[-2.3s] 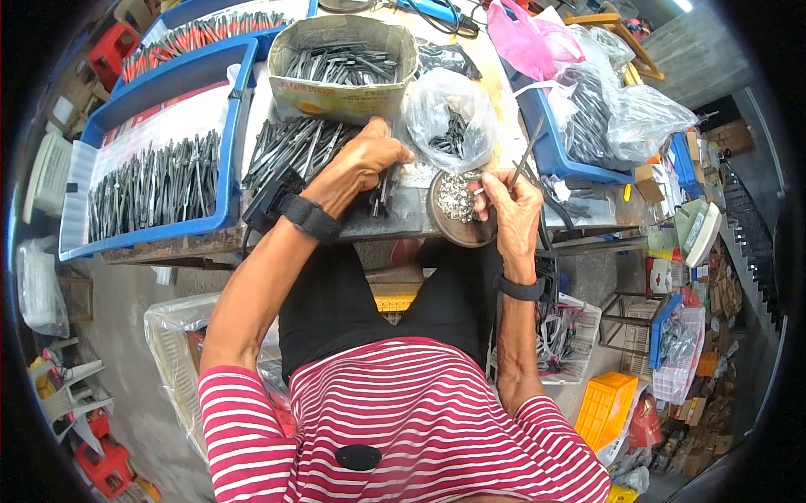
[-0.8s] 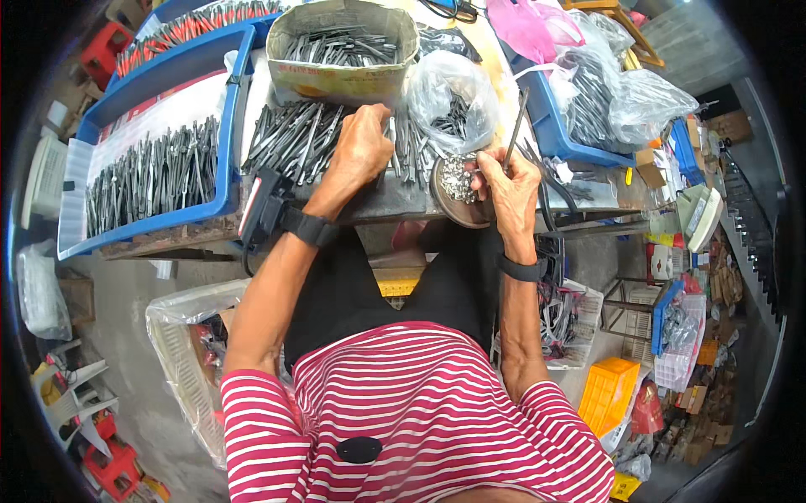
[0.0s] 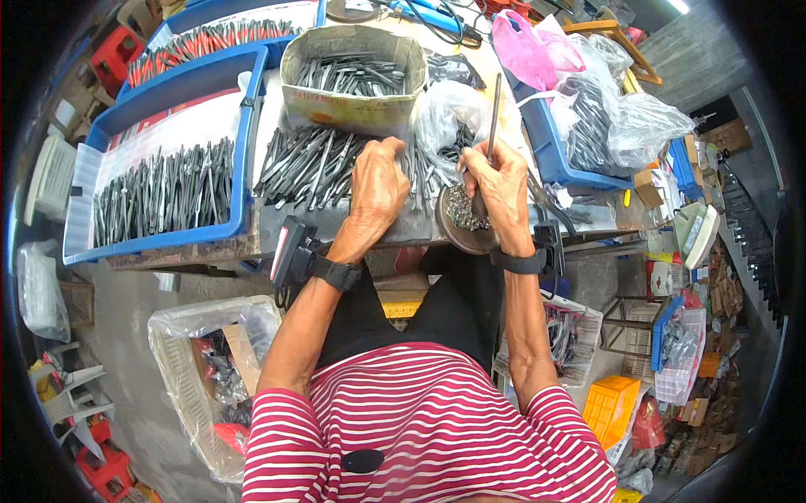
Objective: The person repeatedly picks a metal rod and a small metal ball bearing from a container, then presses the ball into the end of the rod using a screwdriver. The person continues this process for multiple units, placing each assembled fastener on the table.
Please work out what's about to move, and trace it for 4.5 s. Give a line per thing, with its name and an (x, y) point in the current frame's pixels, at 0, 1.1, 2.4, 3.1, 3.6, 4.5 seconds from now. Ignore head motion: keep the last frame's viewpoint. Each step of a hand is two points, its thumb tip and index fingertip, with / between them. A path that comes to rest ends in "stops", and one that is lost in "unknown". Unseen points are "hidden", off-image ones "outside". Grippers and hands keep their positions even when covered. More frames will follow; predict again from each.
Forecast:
screwdriver with dark handle: (489, 153) (498, 197) (499, 213) (484, 218) (482, 221) (495, 228)
thin dark metal rod: hidden (443, 200) (454, 248) (437, 239) (440, 239) (449, 246)
left hand: (388, 160)/(397, 144) (444, 202)/(447, 180) (453, 257)/(448, 248) (432, 251)/(434, 244) (436, 252)/(438, 244) (444, 258)/(447, 255)
right hand: (469, 152)/(466, 165) (462, 203)/(466, 188) (468, 235)/(471, 224) (459, 216)/(458, 212) (460, 215)/(458, 214) (465, 226)/(468, 223)

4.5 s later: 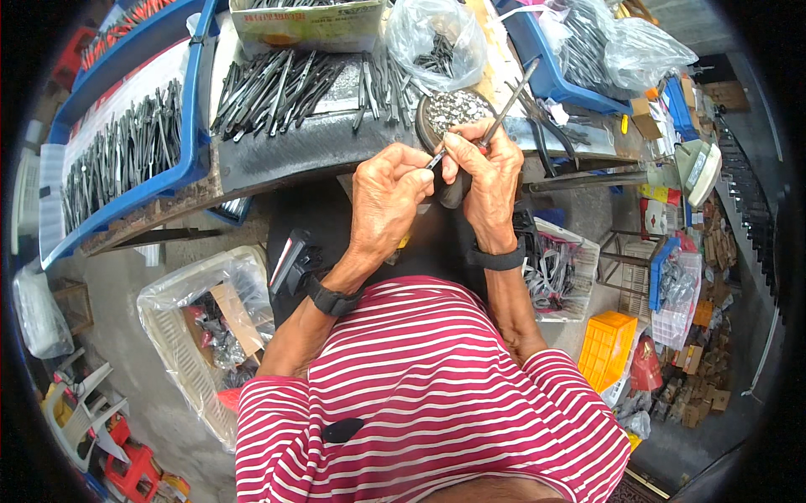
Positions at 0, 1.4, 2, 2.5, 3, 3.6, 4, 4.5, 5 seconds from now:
screwdriver with dark handle: (486, 137) (476, 136) (460, 145) (468, 137) (467, 151) (467, 147) (461, 153) (459, 167) (476, 160)
thin dark metal rod: (435, 160) (391, 147) (392, 145) (398, 146) hidden hidden hidden (401, 150) (409, 154)
left hand: (429, 174)/(432, 171) (396, 153)/(392, 144) (395, 154)/(393, 144) (400, 158)/(397, 148) unknown
right hand: (450, 136)/(454, 133) (451, 163)/(465, 138) (441, 167)/(456, 135) (452, 167)/(465, 138) (458, 171)/(468, 147) (460, 170)/(466, 151) (454, 170)/(459, 150) (463, 175)/(463, 154) (463, 171)/(468, 158)

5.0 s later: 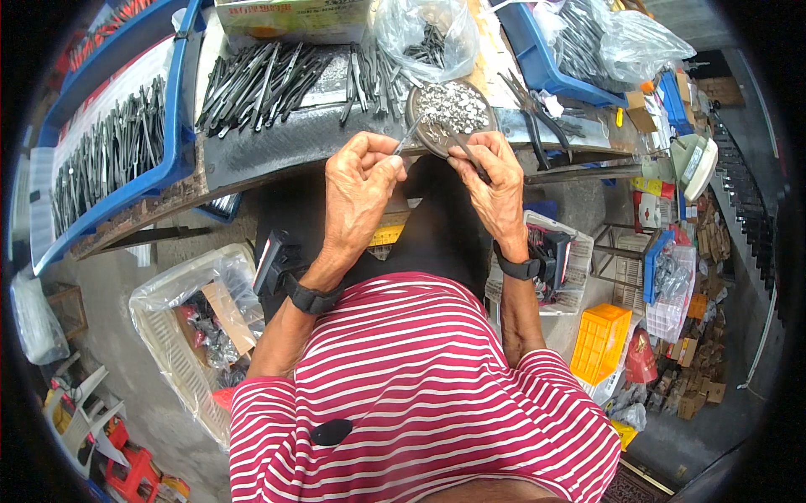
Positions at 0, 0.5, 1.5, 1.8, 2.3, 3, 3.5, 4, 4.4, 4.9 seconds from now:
screwdriver with dark handle: (469, 152) (471, 140) (482, 140) (481, 139) (478, 142) (489, 145) (495, 145) (493, 144) (491, 136) (485, 120)
thin dark metal rod: (399, 147) (424, 157) (426, 146) (427, 141) (427, 138) (433, 141) (432, 135) (410, 127) (397, 120) (375, 105)
left hand: (402, 157)/(400, 149) (421, 171)/(420, 165) (424, 161)/(424, 154) (420, 157)/(422, 151) (420, 158)/(420, 150) (429, 160)/(428, 153) (422, 154)/(421, 150) (407, 142)/(406, 136) (394, 136)/(392, 120) (366, 119)/(368, 107)
right hand: (455, 164)/(460, 150) (459, 150)/(464, 143) (441, 146)/(443, 138) (441, 146)/(445, 140) (437, 147)/(444, 140) (441, 145)/(455, 137) (451, 146)/(460, 124) (457, 136)/(458, 118) (483, 126)/(472, 109) (490, 112)/(478, 99)

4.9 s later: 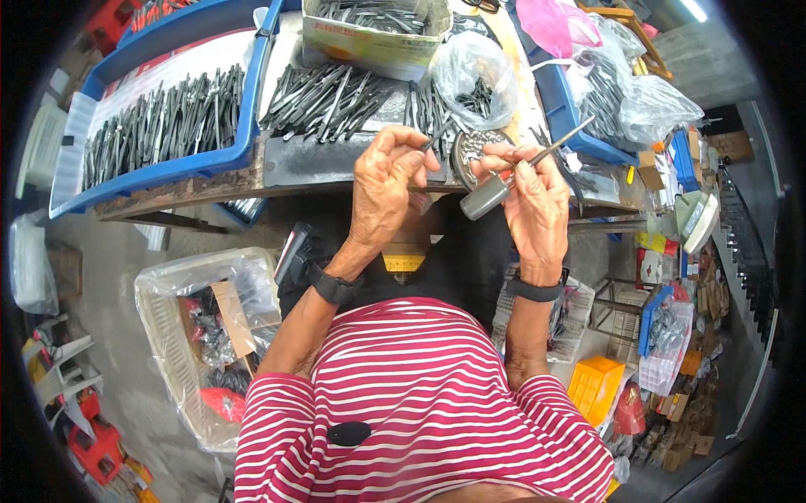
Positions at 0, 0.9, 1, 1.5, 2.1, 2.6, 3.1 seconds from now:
screwdriver with dark handle: (521, 169) (533, 81) (554, 77) (622, 95) (546, 91) (516, 25) (473, 26)
thin dark metal rod: (431, 142) (426, 141) (428, 141) (426, 142) (423, 131) (415, 137) (414, 135)
right hand: (527, 163)/(518, 150) (517, 77)/(506, 58) (554, 68)/(541, 46) (615, 87)/(611, 65) (541, 78)/(531, 71) (488, 24)/(483, 19) (452, 33)/(452, 29)

